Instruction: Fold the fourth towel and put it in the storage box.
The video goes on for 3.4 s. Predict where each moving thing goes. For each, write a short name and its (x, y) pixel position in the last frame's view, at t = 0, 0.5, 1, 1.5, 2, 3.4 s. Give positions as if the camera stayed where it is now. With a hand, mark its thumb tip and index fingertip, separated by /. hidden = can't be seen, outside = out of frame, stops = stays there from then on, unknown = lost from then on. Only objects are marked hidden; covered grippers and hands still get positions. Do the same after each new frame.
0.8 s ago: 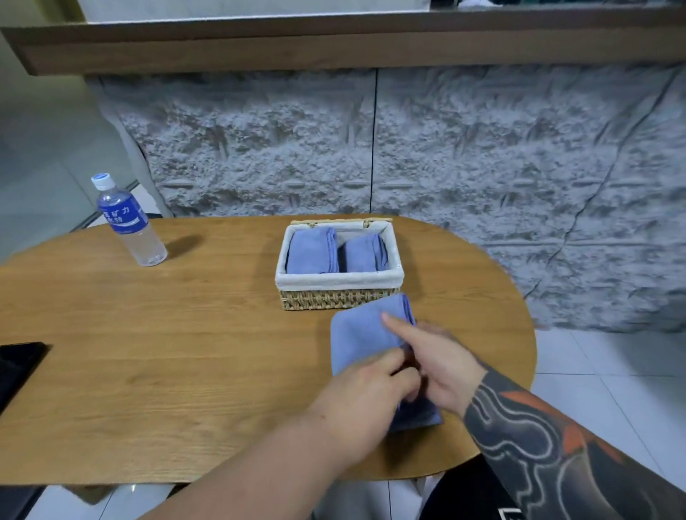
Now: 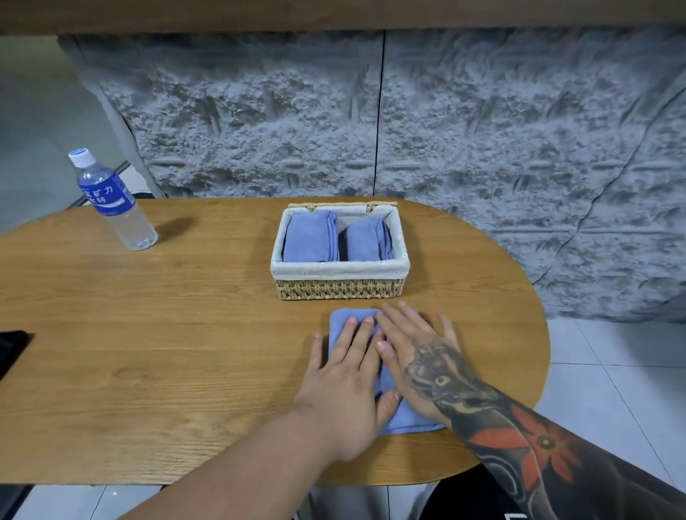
blue towel: (383, 371) (386, 372) (369, 354) (362, 371) (365, 403) (373, 361)
left hand: (399, 385)/(378, 327) (367, 356)/(332, 315) (352, 337)/(343, 315) (349, 378)/(349, 346) (331, 405)/(329, 392) (339, 354)/(341, 346)
right hand: (382, 338)/(377, 309) (395, 335)/(394, 297) (385, 333)/(391, 309) (383, 368)/(376, 340) (397, 381)/(396, 388) (438, 326)/(408, 331)

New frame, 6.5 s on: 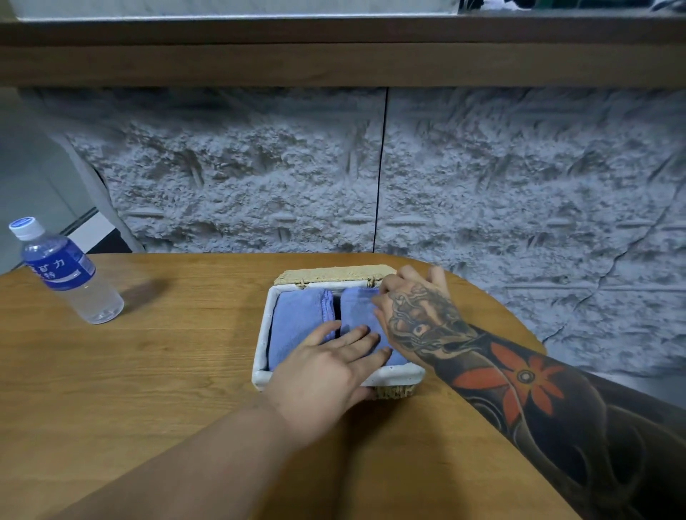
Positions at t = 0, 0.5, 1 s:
left hand: (368, 407)/(381, 358) (376, 377)/(395, 343) (365, 387)/(371, 388)

